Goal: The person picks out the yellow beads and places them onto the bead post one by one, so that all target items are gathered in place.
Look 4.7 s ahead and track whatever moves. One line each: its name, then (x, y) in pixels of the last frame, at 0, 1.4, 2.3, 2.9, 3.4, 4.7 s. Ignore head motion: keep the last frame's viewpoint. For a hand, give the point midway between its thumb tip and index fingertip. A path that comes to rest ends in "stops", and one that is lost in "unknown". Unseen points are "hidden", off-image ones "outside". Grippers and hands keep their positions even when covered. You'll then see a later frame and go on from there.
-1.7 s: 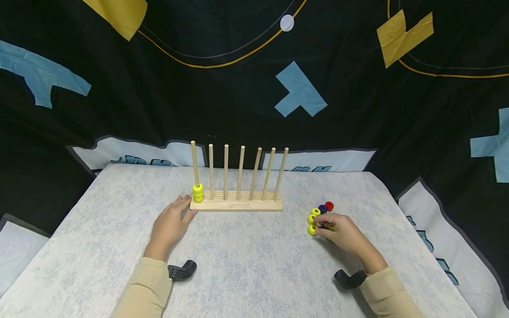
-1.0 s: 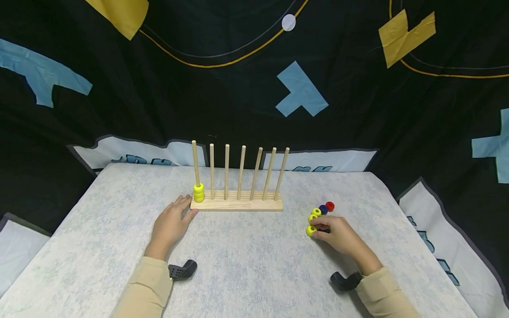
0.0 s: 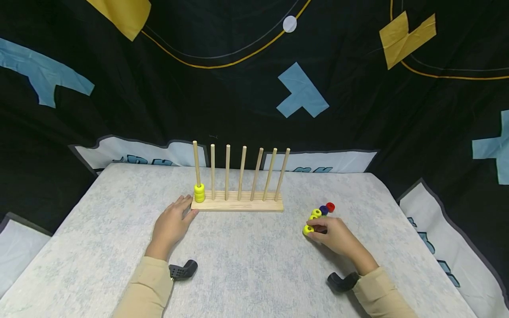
yellow bead: (308, 230) (265, 211) (243, 165) (235, 141) (222, 136) (199, 182)
right hand: (300, 229) (257, 211) (237, 165) (227, 141) (216, 135) (191, 139)

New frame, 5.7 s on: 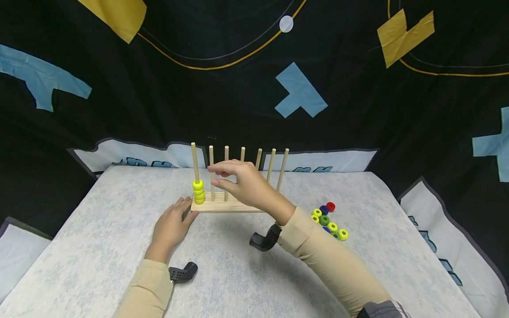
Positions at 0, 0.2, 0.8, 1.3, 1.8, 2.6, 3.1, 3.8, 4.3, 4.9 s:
yellow bead: (315, 220) (315, 220) (315, 220) (315, 220) (315, 220) (309, 222) (308, 223) (294, 217) (273, 213) (253, 204)
right hand: (205, 177) (213, 184) (241, 195) (287, 189) (303, 204) (302, 219) (299, 222) (285, 215) (265, 213) (246, 203)

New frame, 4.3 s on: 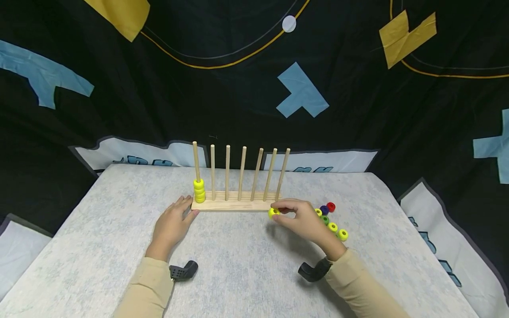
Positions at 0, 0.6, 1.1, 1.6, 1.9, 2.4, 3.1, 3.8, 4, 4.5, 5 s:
yellow bead: (274, 212) (255, 203) (246, 179) (238, 156) (233, 144) (216, 137) (197, 138) (198, 179) stops
right hand: (265, 212) (246, 202) (238, 179) (230, 156) (225, 144) (208, 136) (189, 137) (188, 138) (190, 138) (196, 152) (211, 177)

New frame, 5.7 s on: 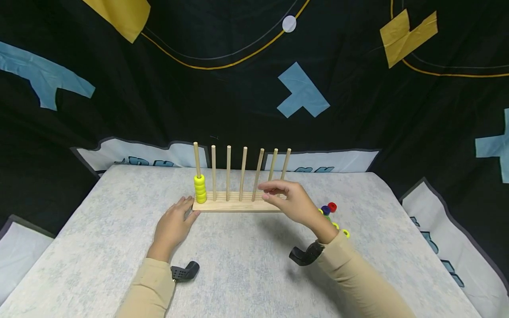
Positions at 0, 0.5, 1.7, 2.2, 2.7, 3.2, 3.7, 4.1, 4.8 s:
yellow bead: (321, 211) (321, 211) (316, 214) (313, 215) (312, 212) (301, 209) (274, 217) (256, 212) (241, 171)
right hand: (255, 192) (297, 188) (307, 211) (305, 213) (304, 211) (292, 208) (265, 216) (247, 212) (232, 172)

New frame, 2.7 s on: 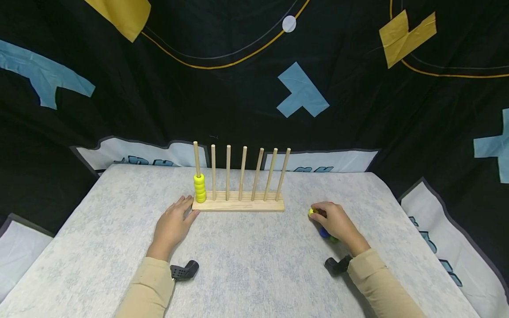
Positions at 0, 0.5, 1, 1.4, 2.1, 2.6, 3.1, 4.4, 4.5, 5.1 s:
yellow bead: (311, 212) (300, 209) (274, 216) (255, 212) (240, 170) (236, 146) (226, 138) (198, 173) stops
right hand: (304, 211) (291, 208) (264, 216) (247, 211) (232, 171) (228, 146) (217, 137) (186, 140) (187, 139) (200, 153)

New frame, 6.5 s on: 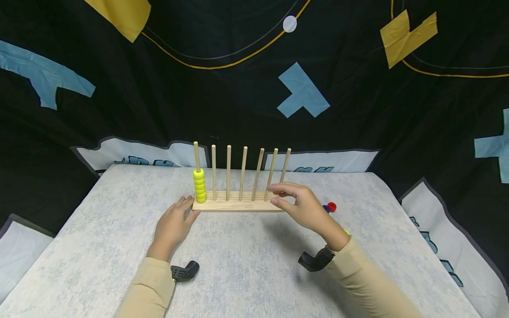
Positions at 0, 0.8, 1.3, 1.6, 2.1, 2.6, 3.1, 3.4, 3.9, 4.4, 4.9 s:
yellow bead: (347, 232) (347, 232) (347, 232) (347, 232) (344, 235) (344, 231) (335, 220) (316, 215) (278, 213) (253, 209) (245, 180)
right hand: (263, 195) (324, 200) (334, 217) (332, 223) (333, 225) (333, 227) (324, 216) (305, 213) (270, 212) (245, 209) (236, 181)

